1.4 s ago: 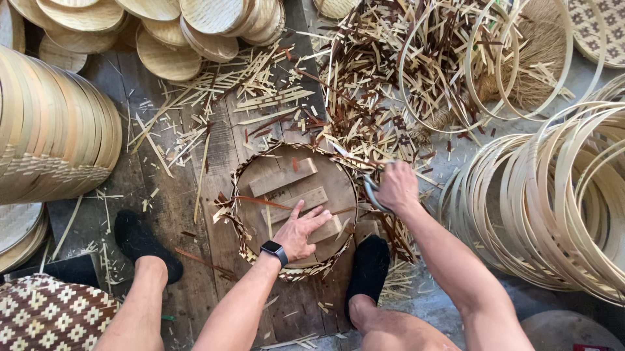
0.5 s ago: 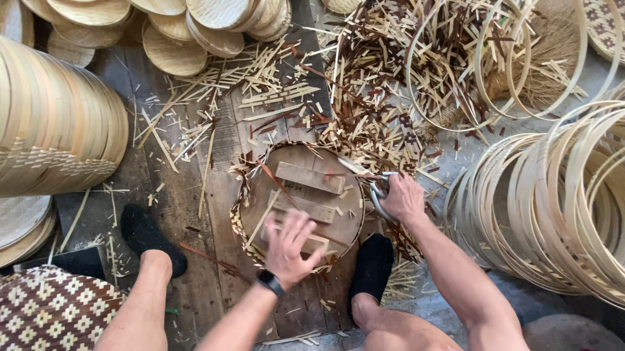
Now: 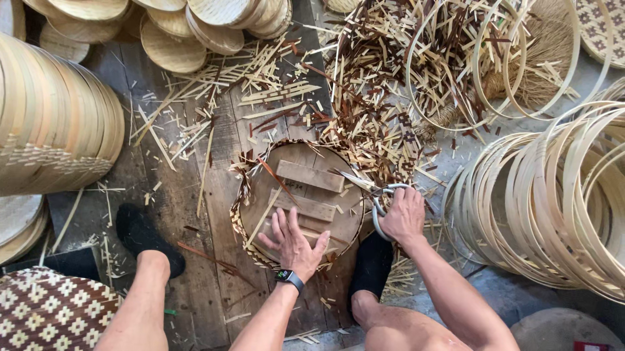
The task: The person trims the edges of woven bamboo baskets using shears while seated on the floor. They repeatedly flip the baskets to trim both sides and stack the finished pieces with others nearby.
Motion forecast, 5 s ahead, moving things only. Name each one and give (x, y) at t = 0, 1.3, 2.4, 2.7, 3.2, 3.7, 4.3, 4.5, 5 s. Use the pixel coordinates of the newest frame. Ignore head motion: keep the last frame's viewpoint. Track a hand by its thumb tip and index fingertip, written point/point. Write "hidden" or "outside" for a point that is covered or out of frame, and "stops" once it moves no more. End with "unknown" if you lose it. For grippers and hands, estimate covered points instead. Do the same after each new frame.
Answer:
metal shears: (375, 195) (376, 180) (379, 178) (364, 169) (367, 171) (369, 178) (377, 176) stops
left hand: (329, 234)/(291, 208) (297, 256)/(301, 215) (342, 235)/(320, 185) (338, 242)/(323, 188) (321, 259)/(332, 205) (307, 258)/(330, 219) (293, 249)/(321, 228) (326, 257)/(310, 227) (312, 249)/(302, 243)
right hand: (372, 206)/(398, 194) (383, 180)/(395, 183) (381, 179)/(397, 174) (368, 175)/(381, 166) (372, 177)/(387, 167) (375, 175)/(393, 180) (387, 176)/(399, 181) (375, 174)/(392, 172) (375, 177)/(394, 176)

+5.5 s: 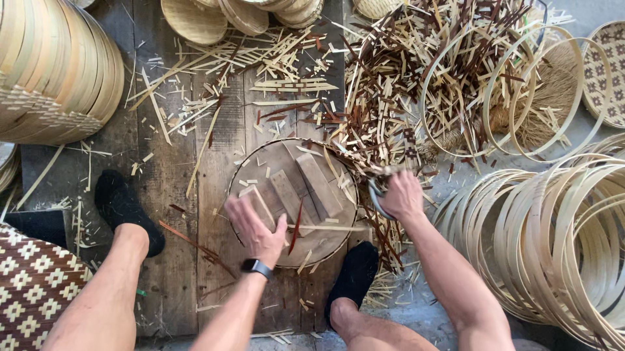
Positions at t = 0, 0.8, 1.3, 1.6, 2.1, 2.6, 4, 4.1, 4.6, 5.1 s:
metal shears: (376, 188) (359, 177) (434, 158) (394, 179) (402, 179) stops
round wooden mold with three cleats: (292, 203) (291, 205) (292, 206) (295, 203) (295, 194) (293, 197) (295, 187) (295, 187) (311, 189) (371, 218)
patterned woven bamboo basket: (292, 203) (291, 205) (292, 206) (295, 204) (295, 195) (293, 198) (295, 188) (295, 188) (295, 184) (337, 183)
left hand: (283, 217)/(240, 195) (270, 218)/(240, 185) (270, 213)/(243, 177) (315, 145)/(310, 139) (337, 152)/(330, 147) (259, 150)/(252, 148) (261, 238)/(256, 235) (262, 234)/(251, 228) (264, 219)/(243, 208) (300, 197)/(287, 167)
right hand: (372, 184)/(394, 173) (364, 183)/(382, 180) (422, 153)/(430, 170) (390, 194)/(407, 177) (352, 192)/(356, 194) (356, 205)/(365, 192) (350, 215)/(353, 215) (350, 215)/(359, 209) (298, 197)/(314, 167) (374, 223)/(370, 188)

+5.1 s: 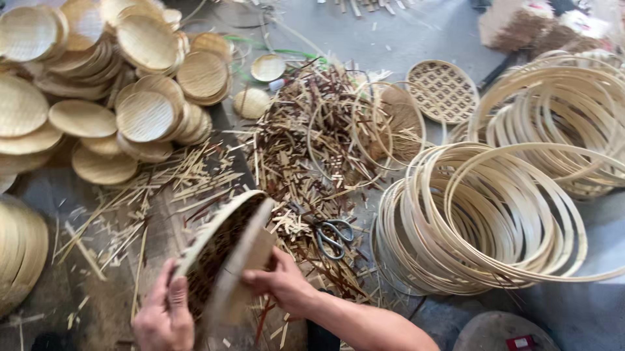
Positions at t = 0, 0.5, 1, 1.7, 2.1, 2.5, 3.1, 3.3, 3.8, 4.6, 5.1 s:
round wooden mold with three cleats: (240, 268) (272, 277) (251, 299) (221, 329) (208, 280) (216, 275) (213, 271) (214, 271) (207, 278) hidden hidden
patterned woven bamboo basket: (217, 257) (135, 262) (193, 281) (189, 257) outside outside outside outside stops
brown flower-patterned woven mat: outside outside outside outside outside outside outside outside outside (202, 299) (217, 276)
left hand: (181, 280)/(169, 263) (30, 291)/(50, 287) (114, 275)/(123, 281) (213, 330)/(219, 309) outside outside outside outside outside outside (159, 310)/(144, 309)
right hand: (247, 272)/(251, 250) (313, 258)/(286, 260) (284, 282)/(274, 292) (281, 302)/(289, 308) (282, 302)/(284, 299) (286, 291)/(286, 292) (284, 287)/(283, 286) (285, 286)/(285, 288) (276, 290)/(282, 294) (290, 241)/(272, 256) (274, 265)/(276, 257)

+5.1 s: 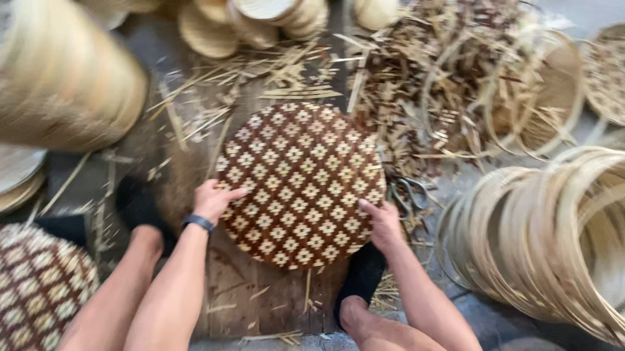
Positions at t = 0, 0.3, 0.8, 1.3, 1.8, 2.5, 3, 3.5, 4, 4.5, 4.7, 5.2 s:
brown flower-patterned woven mat: (301, 185) (302, 177) (296, 178) (314, 174) stops
thin bamboo hoop: (478, 98) (478, 98) (491, 80) (602, 12) (374, 139) (388, 246) (387, 242) (345, 144) (350, 157) (319, 157) (316, 156) (368, 148)
left hand: (244, 191)/(231, 183) (248, 182)/(236, 174) (245, 179)/(230, 172) (283, 157)/(250, 123) (257, 112)/(280, 128) (359, 185)/(355, 218) (337, 177)/(343, 202) (227, 135)/(240, 151) (214, 131)/(246, 142) (210, 146)/(227, 161) (200, 154)/(213, 169) (335, 219)/(327, 205)
right hand: (361, 203)/(363, 195) (416, 166)/(418, 168) (442, 115)/(439, 119) outside (511, 134)/(473, 146) (357, 209)/(393, 188) (357, 186)/(387, 178) (505, 139)/(453, 146) (386, 237)/(372, 236) (425, 165)/(419, 142) (428, 164)/(427, 140) (437, 108)/(398, 116)

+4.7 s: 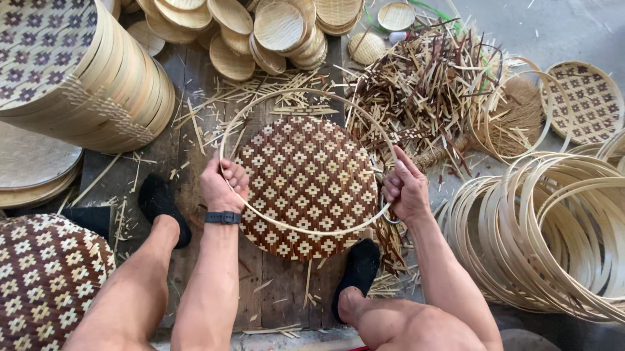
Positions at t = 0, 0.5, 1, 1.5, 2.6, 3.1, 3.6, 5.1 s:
brown flower-patterned woven mat: (306, 187) (306, 187) (306, 187) (306, 187) (306, 187) (306, 187) (300, 175) (299, 193)
thin bamboo hoop: (310, 161) (350, 147) (321, 173) (306, 160) (305, 184) (304, 185) (306, 179) (302, 193)
left hand: (216, 155)/(226, 166) (326, 196)/(320, 188) (235, 156)/(240, 170) (227, 166)/(237, 165) (251, 190)/(245, 186) (251, 191)/(246, 188) (304, 135)/(301, 128) (300, 140)/(295, 146)
right hand: (397, 163)/(396, 147) (395, 108)/(370, 119) (392, 127)/(399, 151) (373, 158)/(373, 151) (361, 178)/(365, 177) (357, 179)/(363, 178) (278, 237)/(281, 202) (333, 127)/(334, 132)

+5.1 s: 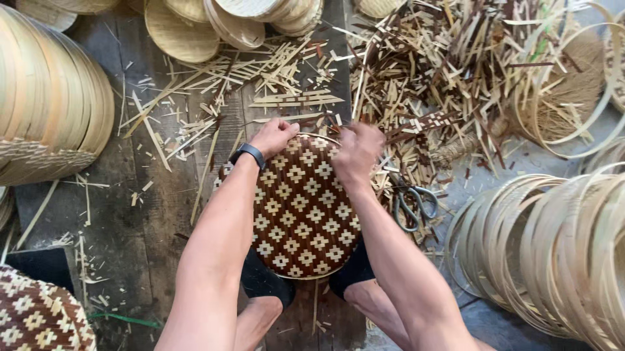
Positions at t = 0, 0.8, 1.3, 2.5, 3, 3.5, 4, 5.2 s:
metal shears: (408, 198) (408, 198) (408, 198) (408, 198) (408, 198) (408, 198) (408, 198) (397, 207)
brown flower-patterned woven mat: (301, 205) (309, 208) (295, 204) (313, 216) (317, 219) (309, 226) (317, 225) (305, 210)
thin bamboo hoop: (305, 206) (310, 209) (297, 206) (313, 218) (317, 221) (310, 227) (317, 226) (305, 211)
left hand: (297, 124)/(290, 129) (241, 167)/(245, 188) (219, 184)/(219, 184) (210, 194)/(223, 187) (304, 230)/(257, 220) (288, 235)/(255, 210) (293, 234)/(275, 204) (333, 241)/(334, 203)
right hand: (346, 124)/(347, 126) (246, 158)/(288, 148) (348, 184)/(355, 163) (414, 180)/(387, 187) (442, 170)/(434, 167) (326, 212)/(322, 178) (366, 207)/(366, 195) (393, 221)/(405, 222)

